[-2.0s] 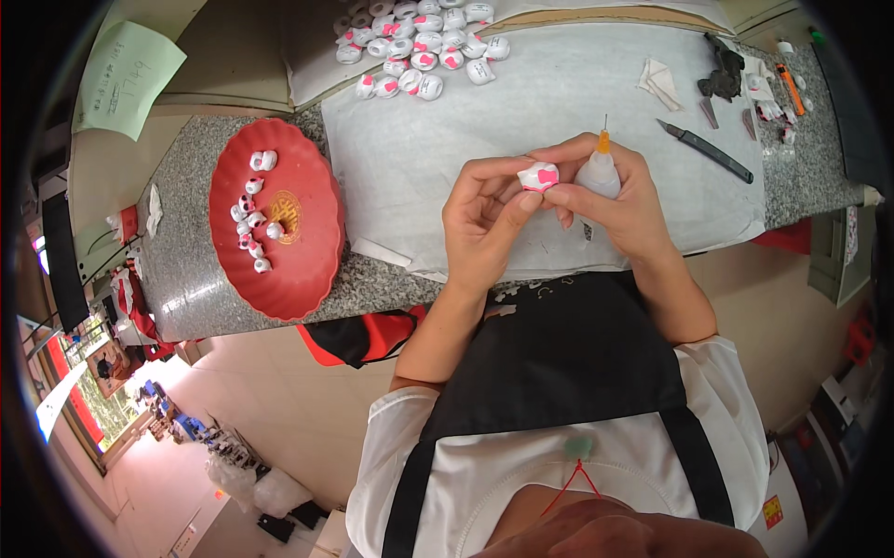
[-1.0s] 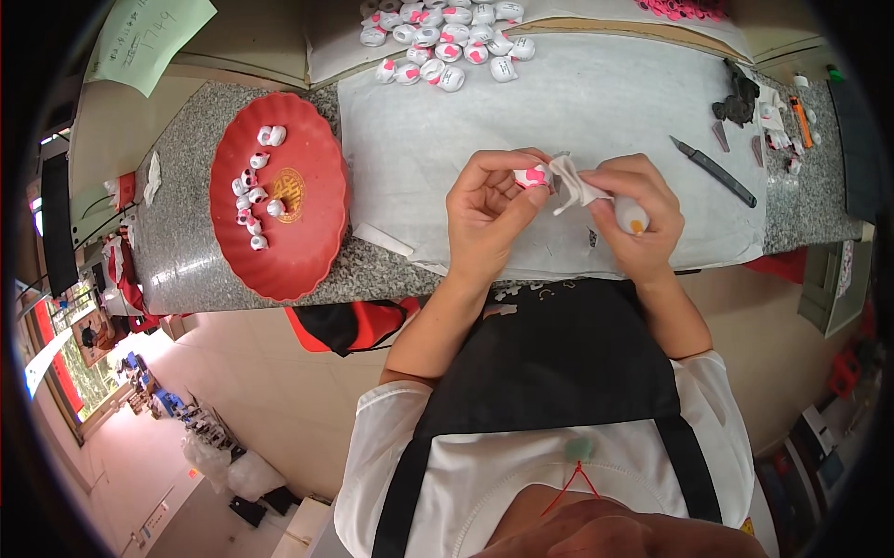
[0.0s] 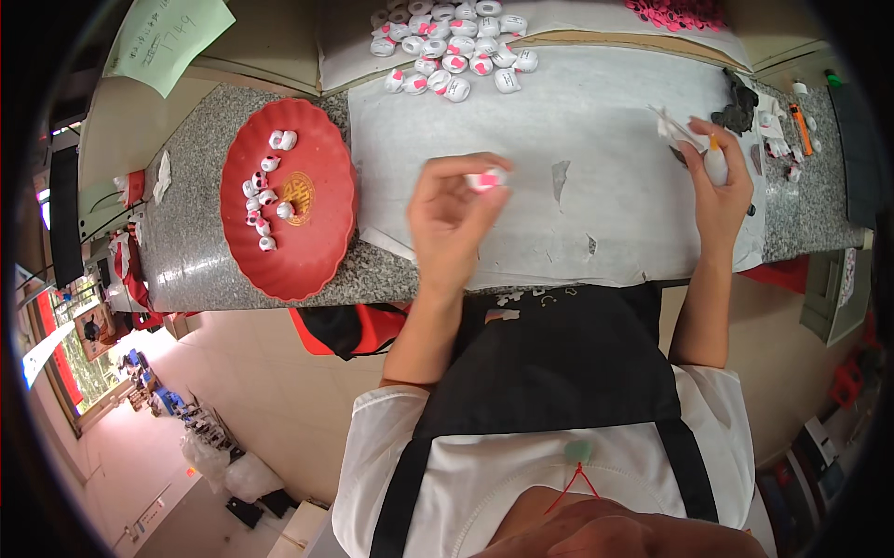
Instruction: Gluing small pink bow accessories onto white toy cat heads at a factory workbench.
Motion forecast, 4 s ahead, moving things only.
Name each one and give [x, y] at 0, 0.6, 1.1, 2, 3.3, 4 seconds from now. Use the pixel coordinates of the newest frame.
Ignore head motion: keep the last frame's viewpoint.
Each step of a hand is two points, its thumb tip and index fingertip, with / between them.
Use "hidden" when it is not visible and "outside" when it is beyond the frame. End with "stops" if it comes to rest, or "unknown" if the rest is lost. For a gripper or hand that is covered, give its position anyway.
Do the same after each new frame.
glue bottle with orange nozzle: [715, 163] [676, 184] [699, 196] [646, 245] [635, 253] [714, 80]
white toy cat head: [507, 81] [499, 75] [547, 159] [544, 168] [548, 173] [524, 158]
left hand: [490, 187]/[468, 166] [497, 95]/[512, 77] [549, 181]/[533, 139] [550, 189]/[532, 144] [555, 197]/[542, 154] [527, 178]/[509, 135]
right hand: [688, 147]/[697, 127] [666, 196]/[681, 155] [695, 212]/[716, 173] [601, 268]/[660, 228] [596, 270]/[648, 237] [699, 82]/[704, 61]

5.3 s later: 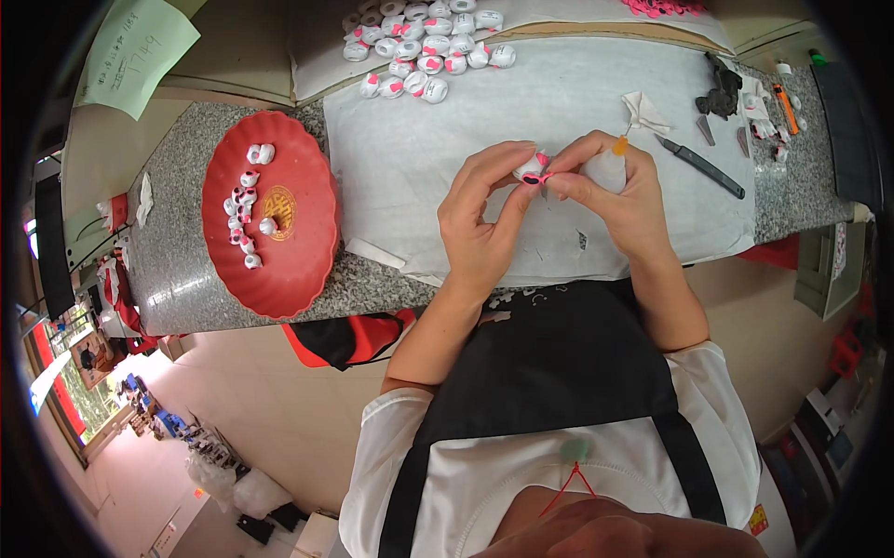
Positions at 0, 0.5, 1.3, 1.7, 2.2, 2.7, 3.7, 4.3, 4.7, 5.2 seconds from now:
glue bottle with orange nozzle: [606, 169] [599, 179] [601, 184] [603, 176] [608, 186] [619, 162] [673, 203] [629, 237] stops
white toy cat head: [529, 167] [523, 173] [535, 187] [539, 177] [547, 197] [308, 186] [280, 251] stops
white toy cat head: [434, 89] [434, 89] [434, 89] [434, 89] [434, 89] [434, 89] [522, 155] [521, 163] stops
tiny pink sunglasses accessory: [535, 179] [519, 185] [539, 198] [540, 187] [543, 208] hidden hidden hidden hidden hidden
left hand: [533, 184]/[527, 149] [526, 193]/[517, 159] [533, 202]/[527, 168] [536, 193]/[531, 159] [547, 214]/[536, 178] [335, 174]/[320, 154] [529, 178]/[506, 132] [529, 187]/[508, 137] [526, 186]/[504, 137] [533, 189]/[511, 139]
right hand: [556, 183]/[561, 173] [547, 197]/[560, 157] [551, 202]/[547, 173] [556, 196]/[549, 163] [563, 211]/[555, 180] [577, 179]/[571, 116] [637, 226]/[691, 180] [586, 257]/[642, 214] [595, 253]/[649, 219] [590, 260]/[645, 223]

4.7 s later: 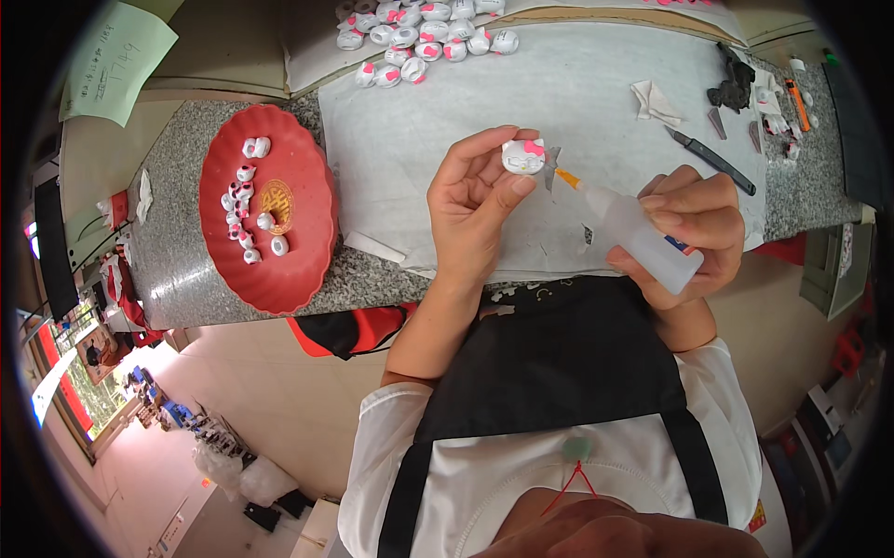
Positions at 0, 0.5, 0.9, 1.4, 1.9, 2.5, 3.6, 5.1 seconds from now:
glue bottle with orange nozzle: [643, 239] [637, 242] [632, 240] [639, 236] [686, 20] [670, 32] [625, 167] [617, 181]
white toy cat head: [524, 156] [529, 158] [532, 161] [532, 156] [511, 145] [506, 153] [544, 162] [560, 178]
tiny pink sunglasses accessory: hidden hidden hidden hidden hidden [622, 28] [548, 180] [556, 193]
left hand: [530, 180]/[507, 128] [537, 182]/[515, 130] [543, 186]/[524, 136] [541, 181]/[523, 133] [519, 167]/[491, 121] [517, 174]/[494, 128] [543, 181]/[539, 146] [552, 200]/[549, 160]
right hand: [602, 255]/[660, 222] [597, 262]/[656, 225] [592, 258]/[649, 223] [598, 252]/[654, 217] [660, 24]/[666, 9] [629, 38]/[631, 31] [572, 183]/[579, 174] [568, 201]/[561, 165]

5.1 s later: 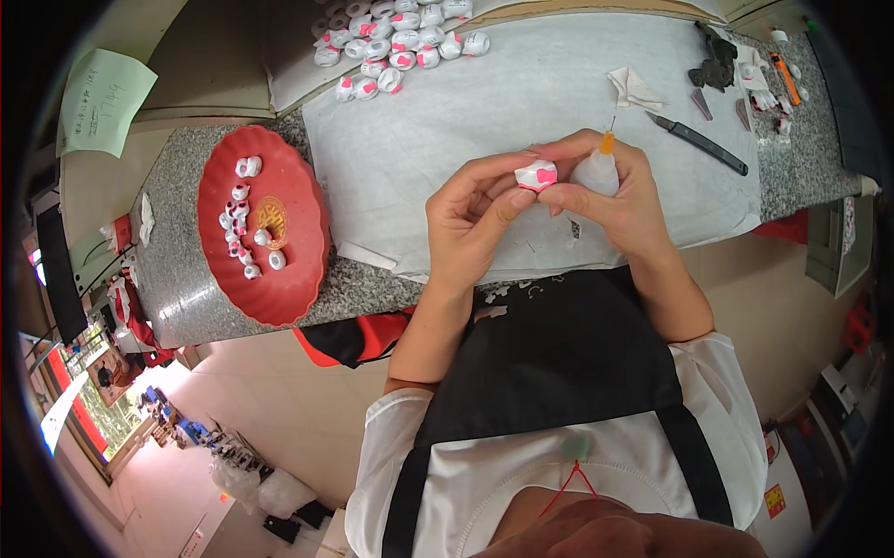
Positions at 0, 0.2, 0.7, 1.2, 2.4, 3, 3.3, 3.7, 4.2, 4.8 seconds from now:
glue bottle with orange nozzle: [596, 173] [598, 176] [597, 177] [602, 159] [638, 232] [626, 239] [629, 237] [624, 241] [626, 239] [616, 244]
white toy cat head: [390, 81] [390, 81] [390, 81] [390, 81] [499, 157] [507, 160] [507, 162] [510, 162] [513, 163] [519, 164]
left hand: [531, 198]/[525, 158] [534, 198]/[525, 159] [535, 206]/[531, 175] [343, 149]/[323, 131] [511, 178]/[482, 134] [519, 182]/[492, 135] [518, 183]/[491, 137] [522, 185]/[495, 139] [522, 186]/[498, 138] [530, 189]/[507, 146]
right hand: [548, 197]/[538, 162] [553, 198]/[538, 163] [555, 207]/[544, 172] [561, 183]/[548, 118] [589, 255]/[654, 201] [594, 255]/[636, 211] [594, 254]/[643, 215] [587, 259]/[639, 222] [595, 259]/[638, 215] [580, 260]/[623, 218]

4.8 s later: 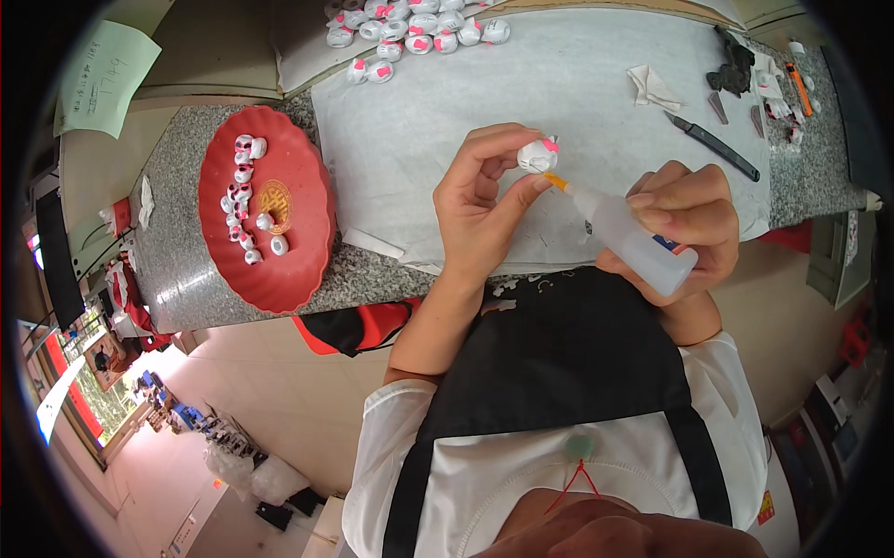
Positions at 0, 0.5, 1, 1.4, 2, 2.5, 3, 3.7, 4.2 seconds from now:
glue bottle with orange nozzle: [637, 241] [671, 186] outside outside [650, 47] [630, 136] [625, 159] [613, 168] [618, 169]
white toy cat head: [538, 155] [513, 144] [498, 136] [506, 135] [504, 139] [519, 145] [547, 155] [553, 171] [562, 182]
tiny pink sunglasses accessory: hidden hidden hidden hidden [601, 45] [563, 139] [551, 169] [551, 187] [558, 196]
left hand: [546, 181]/[526, 135] [527, 169]/[501, 124] [511, 158]/[481, 120] [517, 157]/[489, 117] [518, 162]/[491, 119] [534, 172]/[511, 126] [545, 175]/[543, 140] [544, 192]/[539, 154] [551, 201]/[548, 169]
right hand: [598, 255]/[647, 216] [627, 200]/[683, 156] outside outside [611, 59]/[612, 55] [581, 151]/[586, 142] [574, 169]/[582, 161] [560, 196]/[554, 152] [570, 202]/[567, 167]

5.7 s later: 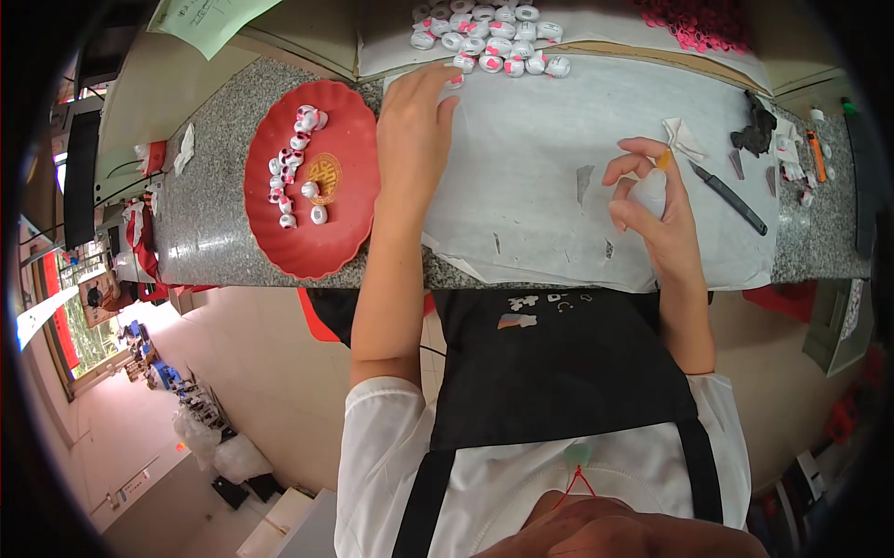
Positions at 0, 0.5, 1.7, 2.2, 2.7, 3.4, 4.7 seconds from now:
glue bottle with orange nozzle: [648, 193] [693, 180] [670, 239] [665, 240] [659, 243] [699, 52] [679, 178]
white toy cat head: [453, 80] [565, 148] [575, 165] [581, 169] [581, 172] [549, 149] [559, 155]
left hand: [455, 101]/[454, 78] [564, 159]/[562, 131] [580, 185]/[567, 139] [585, 190]/[574, 143] [585, 192]/[580, 149] [560, 171]/[541, 130] [564, 175]/[547, 134]
right hand: [621, 203]/[619, 150] [689, 201]/[689, 158] [635, 253]/[686, 227] [630, 254]/[683, 228] [626, 256]/[675, 227] [683, 60]/[688, 45] [631, 186]/[642, 176]

